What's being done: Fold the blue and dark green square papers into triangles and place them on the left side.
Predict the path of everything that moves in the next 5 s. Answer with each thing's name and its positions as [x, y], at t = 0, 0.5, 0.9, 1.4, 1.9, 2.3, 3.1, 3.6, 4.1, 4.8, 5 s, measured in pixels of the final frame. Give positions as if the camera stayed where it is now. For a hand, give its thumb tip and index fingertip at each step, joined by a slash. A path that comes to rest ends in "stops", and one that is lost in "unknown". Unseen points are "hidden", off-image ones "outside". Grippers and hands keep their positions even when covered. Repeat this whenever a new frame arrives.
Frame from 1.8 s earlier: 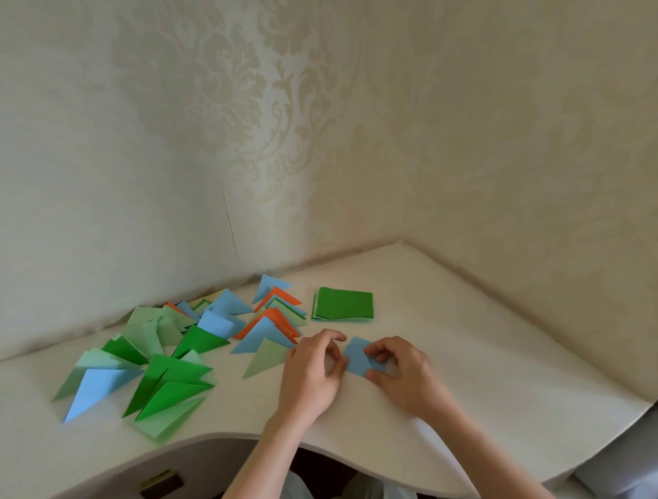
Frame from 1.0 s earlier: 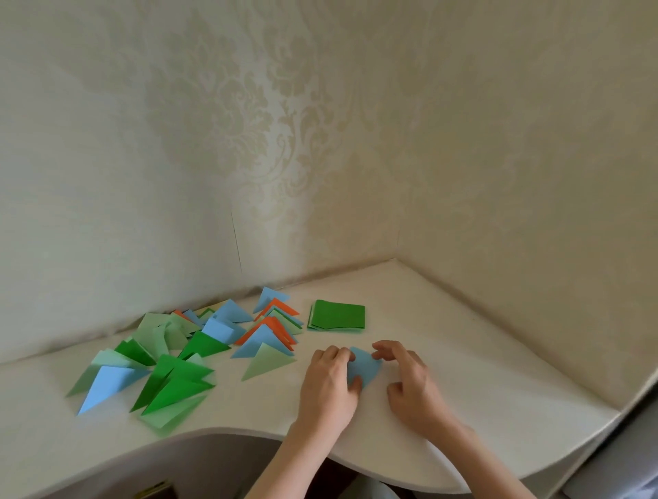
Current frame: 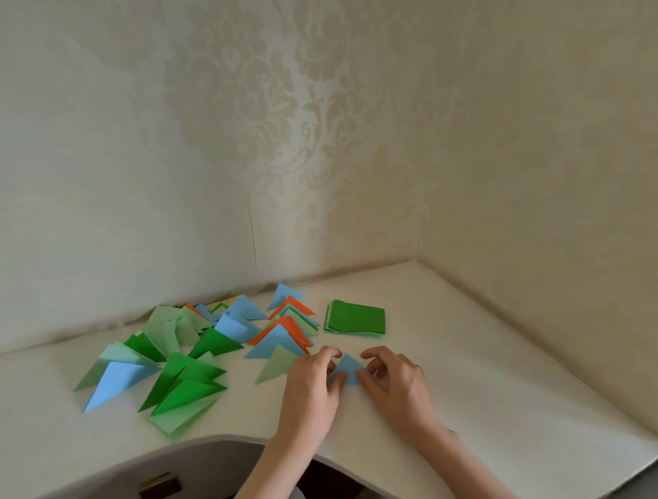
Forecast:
blue square paper: [347, 370] [347, 372] [347, 373] [347, 373] [349, 371] [304, 363] [293, 359] [299, 360] [285, 359] stops
dark green square paper: [357, 318] [357, 318] [357, 318] [357, 318] [357, 318] [357, 318] [354, 315] [363, 328] [383, 360] stops
left hand: [345, 372]/[343, 356] [335, 372]/[337, 359] [332, 367]/[340, 359] [329, 372]/[334, 360] [348, 369]/[340, 359] [295, 356]/[296, 352] [281, 363]/[287, 359] [293, 363]/[291, 364] [366, 388]/[372, 363] [371, 375]/[378, 364] [369, 376]/[379, 365]
right hand: [358, 373]/[361, 358] [355, 374]/[360, 356] [359, 376]/[361, 361] [359, 376]/[361, 362] [356, 376]/[360, 363] [375, 346]/[367, 327] [348, 327]/[348, 335] [372, 340]/[372, 342] [377, 387]/[372, 386] [369, 381]/[381, 372] [371, 382]/[378, 370]

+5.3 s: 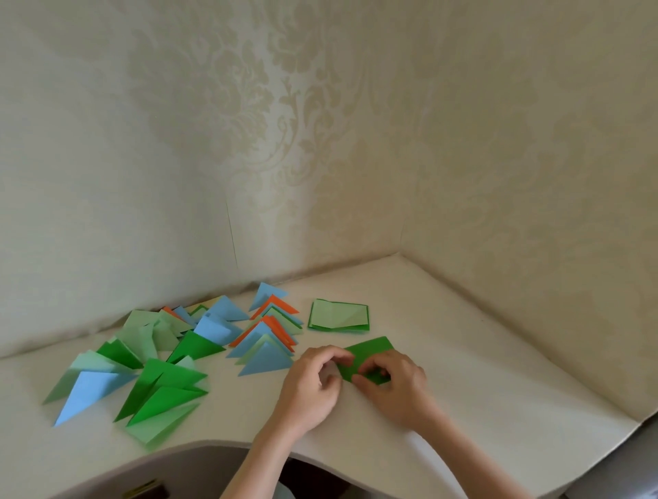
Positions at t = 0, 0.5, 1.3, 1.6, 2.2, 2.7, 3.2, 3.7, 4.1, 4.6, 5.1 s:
dark green square paper: [365, 356] [364, 362] [359, 365] [358, 363] [359, 367] [365, 375] [340, 377] [337, 373] [336, 372] [333, 376] [336, 372]
left hand: [333, 376]/[355, 357] [348, 373]/[354, 372] [354, 372]/[349, 354] [351, 371]/[347, 352] [330, 368]/[347, 355] [383, 398]/[361, 364] [323, 390]/[335, 376] [325, 379]/[323, 374] [333, 372]/[325, 362] [302, 378]/[315, 366] [330, 370]/[321, 352]
right hand: [354, 377]/[358, 374] [372, 381]/[374, 376] [362, 378]/[377, 384] [358, 378]/[370, 371] [371, 381]/[374, 366] [417, 393]/[386, 349] [369, 390]/[349, 365] [350, 379]/[353, 366] [337, 371]/[349, 358] [351, 375]/[351, 363] [348, 375]/[349, 360]

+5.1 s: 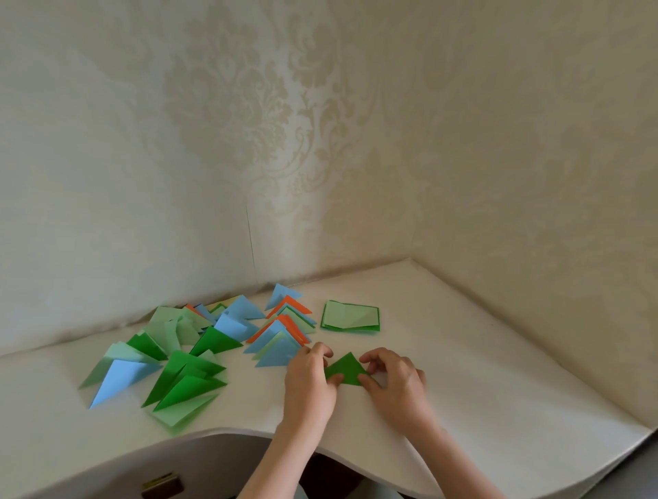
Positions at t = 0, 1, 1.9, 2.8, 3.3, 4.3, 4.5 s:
dark green square paper: [347, 369] [293, 359] [294, 354] [279, 356] stops
light green square paper: [351, 316] [351, 316] [354, 322] [376, 359] [372, 364] stops
left hand: [341, 367]/[333, 350] [281, 368]/[277, 353] [297, 364]/[290, 362] [363, 370]/[365, 360] [360, 372]/[367, 363] [344, 376]/[361, 365] [350, 373]/[362, 370]
right hand: [359, 373]/[360, 358] [334, 327]/[341, 307] [354, 325]/[356, 325] [364, 375]/[371, 366] [367, 380]/[373, 365] [376, 370]/[378, 374] [376, 385]/[381, 376]

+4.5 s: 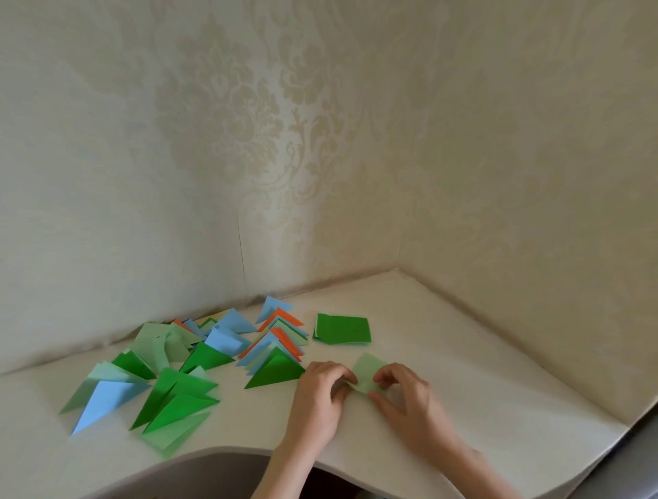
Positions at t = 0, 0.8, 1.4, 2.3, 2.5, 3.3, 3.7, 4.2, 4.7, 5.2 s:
light green square paper: [365, 372] [359, 375] [360, 379] [356, 395] [353, 392] [332, 376] [331, 383] [333, 384] [339, 385] [288, 388]
left hand: [345, 385]/[357, 382] [359, 383]/[352, 365] [344, 384]/[351, 367] [366, 408]/[357, 379] [349, 405]/[353, 385] [332, 384]/[326, 372] [317, 384]/[321, 369] [304, 388]/[319, 373] [326, 374]/[325, 357] [275, 382]/[283, 371]
right hand: [371, 396]/[376, 387] [361, 390]/[376, 391] [373, 396]/[372, 380] [412, 409]/[375, 366] [374, 406]/[358, 376] [335, 380]/[343, 372] [340, 386]/[346, 366] [354, 387]/[349, 374] [353, 387]/[348, 374] [355, 378]/[351, 374]

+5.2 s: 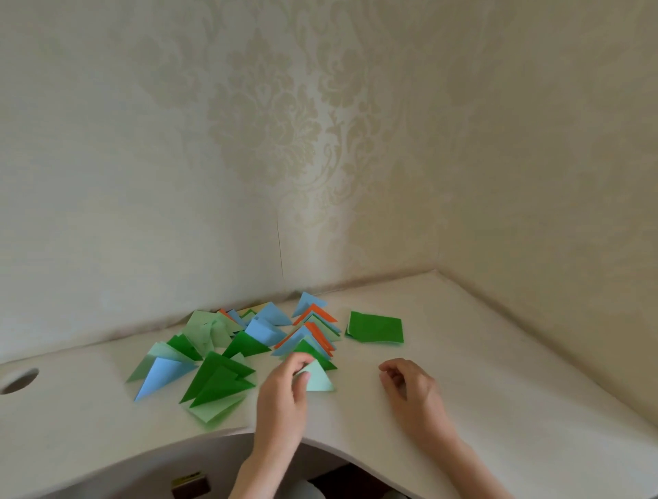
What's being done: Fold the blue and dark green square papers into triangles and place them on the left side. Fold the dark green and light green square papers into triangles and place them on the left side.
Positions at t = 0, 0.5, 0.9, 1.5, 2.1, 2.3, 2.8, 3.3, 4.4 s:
light green square paper: [317, 379] [302, 364] [300, 369] [300, 368] [302, 379] stops
dark green square paper: [375, 328] [375, 328] [375, 328] [370, 328] [391, 366] [394, 369] [399, 369] [396, 372] [407, 378]
left hand: [306, 373]/[314, 362] [300, 362]/[307, 345] [304, 378]/[310, 361] [304, 369]/[305, 355] [321, 384]/[322, 362] [363, 395]/[367, 377] [385, 382]/[387, 371] [382, 381]/[387, 369] [386, 388]/[389, 385]
right hand: [384, 376]/[381, 372] [379, 381]/[374, 371] [351, 332]/[360, 317] [355, 340]/[357, 347] [385, 390]/[387, 389] [385, 395]/[385, 396] [388, 392]/[397, 384] [393, 395]/[397, 379] [403, 406]/[412, 401]

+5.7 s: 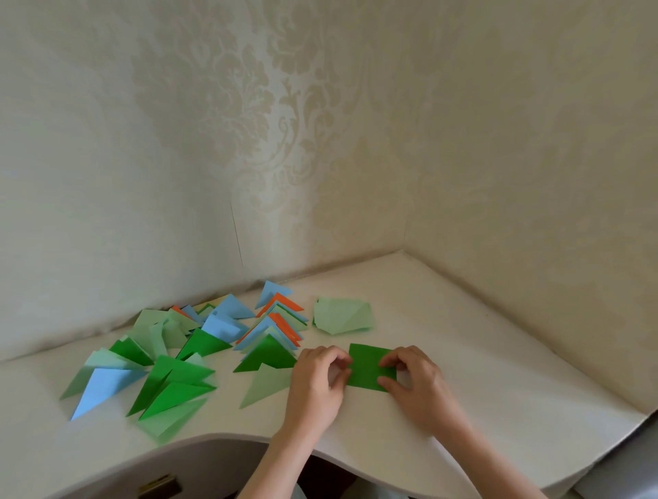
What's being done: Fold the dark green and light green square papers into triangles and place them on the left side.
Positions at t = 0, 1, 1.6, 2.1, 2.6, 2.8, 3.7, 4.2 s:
dark green square paper: [370, 367] [367, 384] [351, 375] [349, 376] [350, 377] [352, 375] [288, 398] [270, 375]
left hand: [348, 370]/[352, 363] [371, 401]/[362, 378] [342, 377]/[339, 364] [340, 375]/[337, 359] [321, 379]/[331, 365] [340, 381]/[335, 370] [276, 405]/[271, 394] [258, 382]/[261, 365]
right hand: [379, 380]/[382, 365] [409, 404]/[374, 365] [363, 384]/[360, 369] [353, 373]/[361, 357] [374, 380]/[368, 368] [374, 380]/[367, 368] [364, 368]/[363, 359] [333, 340]/[340, 318]

